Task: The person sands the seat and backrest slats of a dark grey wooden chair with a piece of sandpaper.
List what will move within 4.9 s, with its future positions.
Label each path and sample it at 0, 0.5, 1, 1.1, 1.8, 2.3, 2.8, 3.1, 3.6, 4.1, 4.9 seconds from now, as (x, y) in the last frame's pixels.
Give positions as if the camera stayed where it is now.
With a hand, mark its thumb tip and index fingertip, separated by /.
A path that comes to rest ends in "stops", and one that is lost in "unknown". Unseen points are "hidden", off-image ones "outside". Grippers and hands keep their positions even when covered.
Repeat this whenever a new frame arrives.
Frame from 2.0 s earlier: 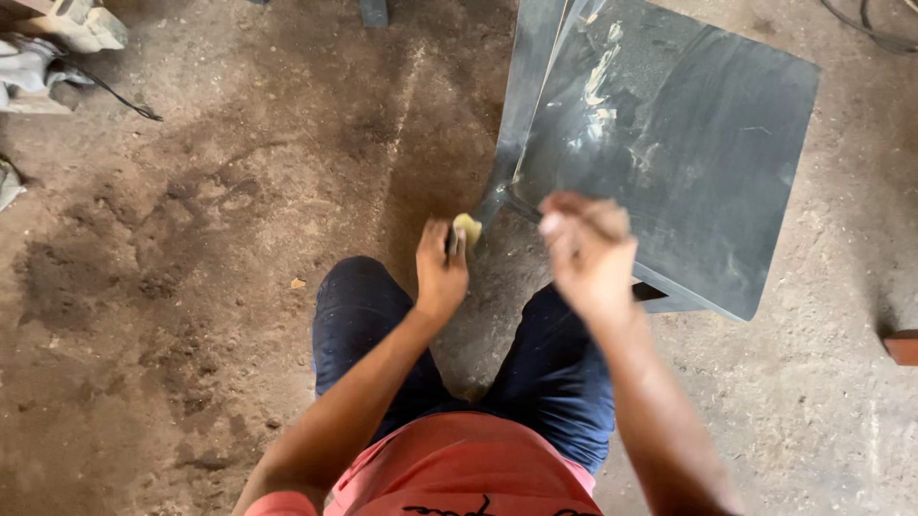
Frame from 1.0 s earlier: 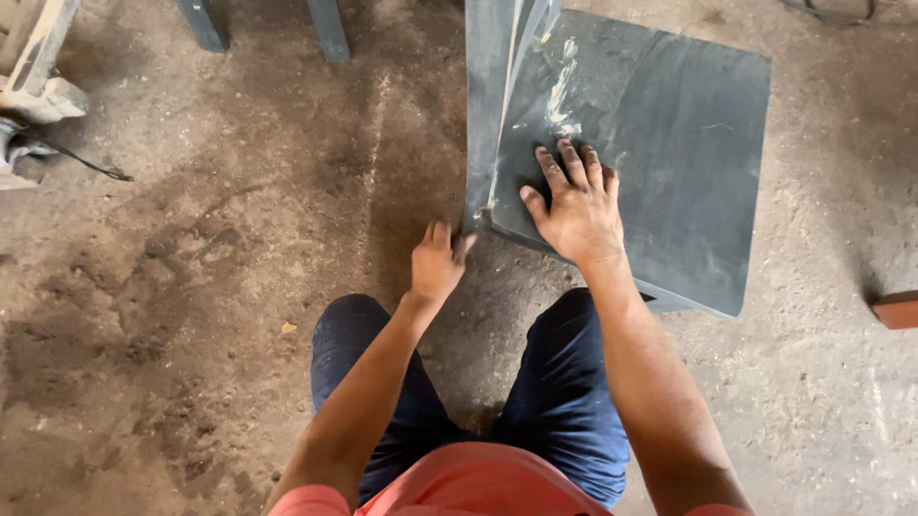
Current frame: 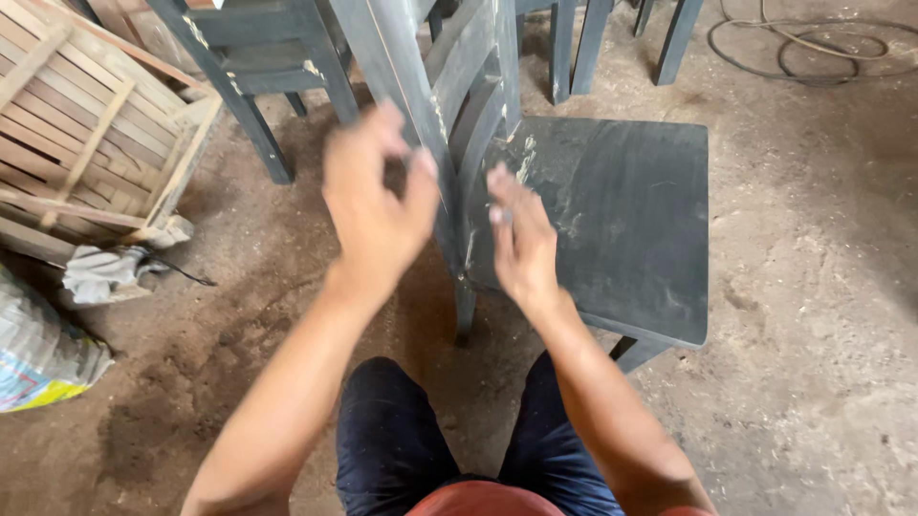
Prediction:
yellow and grey piece of sandpaper: (498, 193) (465, 239) (592, 171) (575, 167) (567, 275) (505, 171) (513, 132) (531, 127) (533, 120) (501, 142) (496, 171)
left hand: (429, 161)/(398, 113) (399, 56)/(371, 24) (406, 68)/(398, 62) (403, 69)/(394, 61) (560, 260)/(542, 247) (525, 196)/(528, 170) (539, 145)/(533, 135) (551, 144)/(544, 131) (556, 139)/(546, 131) (513, 155)/(505, 143) (528, 179)/(521, 160)
right hand: (498, 206)/(490, 174) (485, 253)/(476, 233) (577, 199)/(580, 177) (554, 192)/(554, 179) (550, 232)/(560, 245) (618, 179)/(631, 158) stops

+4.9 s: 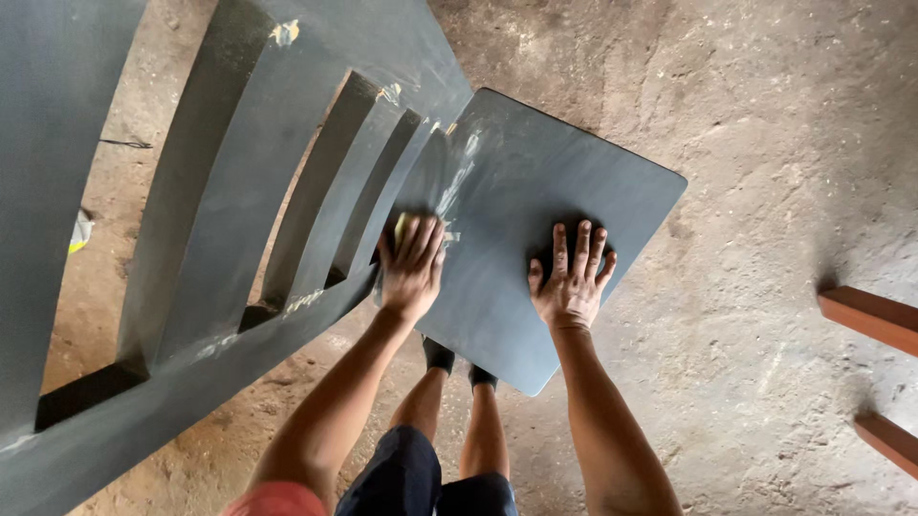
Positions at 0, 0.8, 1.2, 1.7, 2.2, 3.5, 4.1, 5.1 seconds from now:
yellow and grey piece of sandpaper: (413, 228) (409, 219) (411, 263) (422, 236) (474, 167) (443, 202) (492, 106) (416, 328)
left hand: (446, 239)/(444, 209) (446, 230)/(443, 201) (441, 269)/(438, 242) (454, 255)/(456, 227) (495, 194)/(494, 165) (468, 222)/(472, 190) (507, 140)/(503, 105) (430, 332)/(422, 314)
right hand: (535, 258)/(561, 223) (536, 255)/(562, 220) (534, 252)/(561, 217) (534, 255)/(560, 220) (538, 259)/(564, 224) (538, 265)/(564, 228) (538, 260)/(562, 225) (574, 295)/(572, 255)

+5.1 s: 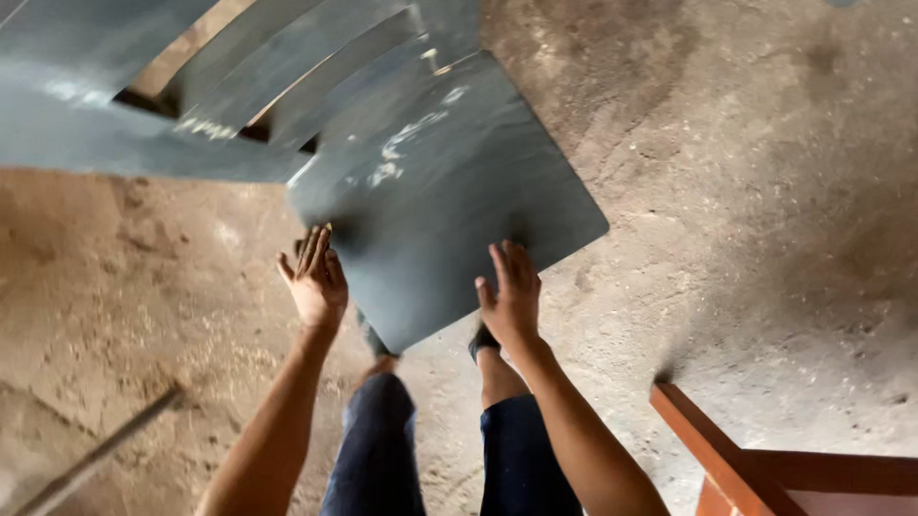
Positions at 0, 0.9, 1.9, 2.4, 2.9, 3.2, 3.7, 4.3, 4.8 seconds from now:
yellow and grey piece of sandpaper: (320, 235) (378, 185) (380, 185) (370, 170) (394, 166) (392, 172) (397, 165) (352, 189) (367, 189)
left hand: (332, 246)/(333, 227) (357, 271)/(341, 285) (358, 274)/(348, 292) stops
right hand: (478, 278)/(494, 242) (379, 202)/(371, 172) (396, 196)/(373, 179) (403, 187)/(380, 173) (403, 191)/(379, 180) (391, 192)/(366, 183) (405, 189)/(379, 177) (386, 209)/(359, 201) (381, 207)/(355, 197)

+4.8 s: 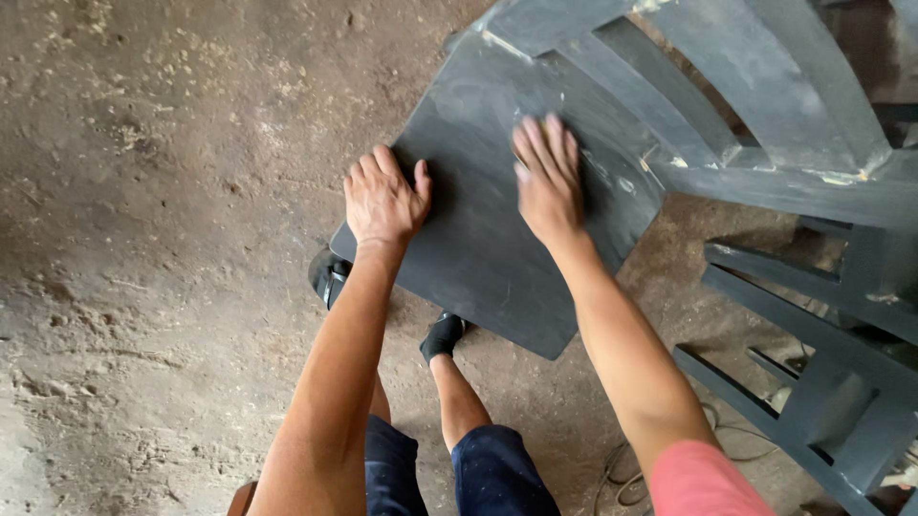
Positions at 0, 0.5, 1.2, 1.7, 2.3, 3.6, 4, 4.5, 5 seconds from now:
yellow and grey piece of sandpaper: (541, 142) (563, 172) (531, 122) (585, 185) (574, 140) (572, 136) (574, 149) (557, 121) (569, 159)
right hand: (524, 164)/(524, 131) (532, 177)/(535, 146) (528, 162)/(528, 128) (561, 184)/(569, 152) (553, 176)/(561, 142) (570, 162)/(572, 136) (564, 167)/(576, 140) (559, 156)/(558, 126) (550, 180)/(555, 158)

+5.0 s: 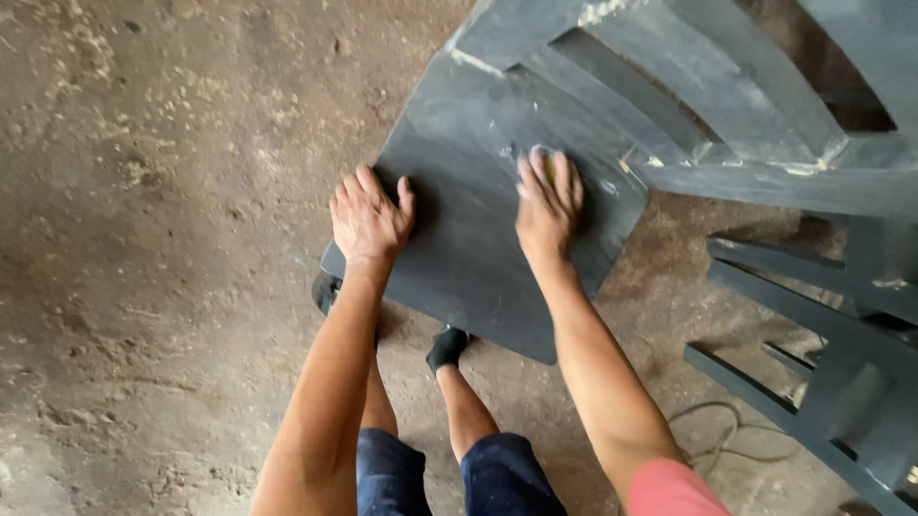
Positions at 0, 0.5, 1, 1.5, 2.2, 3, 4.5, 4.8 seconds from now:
yellow and grey piece of sandpaper: (546, 169) (576, 189) (555, 163) (540, 139) (543, 115) (530, 77) (520, 88) (564, 112)
right hand: (531, 190)/(533, 169) (548, 195)/(552, 171) (533, 184)/(533, 156) (524, 173)/(526, 139) (527, 130)/(540, 99) (510, 86)/(515, 68) (520, 117)/(516, 91) (525, 123)/(532, 97)

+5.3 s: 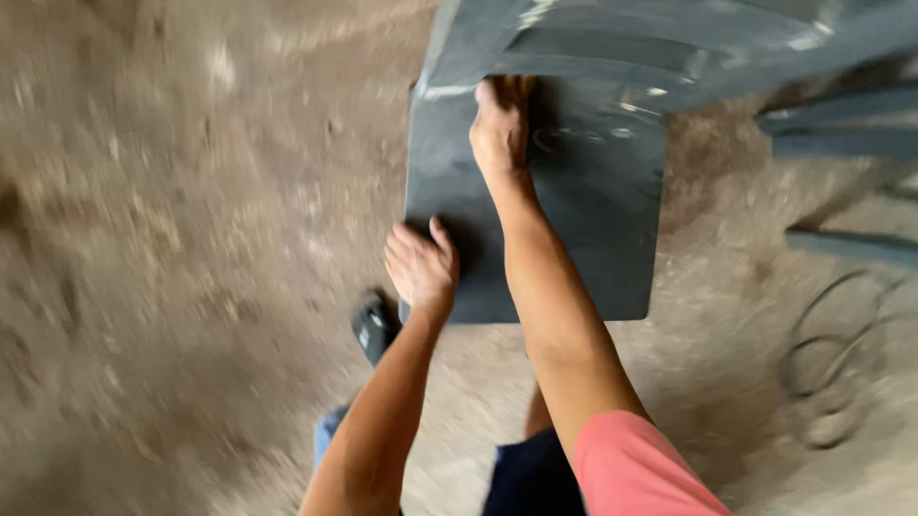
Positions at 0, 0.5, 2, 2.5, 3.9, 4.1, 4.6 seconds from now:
yellow and grey piece of sandpaper: (505, 86) (538, 308) (619, 103) (623, 103) (596, 91) (585, 89) (528, 126)
left hand: (436, 228)/(405, 238) (509, 350)/(493, 298) (617, 106)/(620, 98) (622, 122)/(627, 108) (590, 155)/(600, 91) (589, 127)/(580, 79) (529, 155)/(543, 144)
right hand: (500, 111)/(495, 86) (571, 301)/(560, 297) (592, 238)/(632, 228) stops

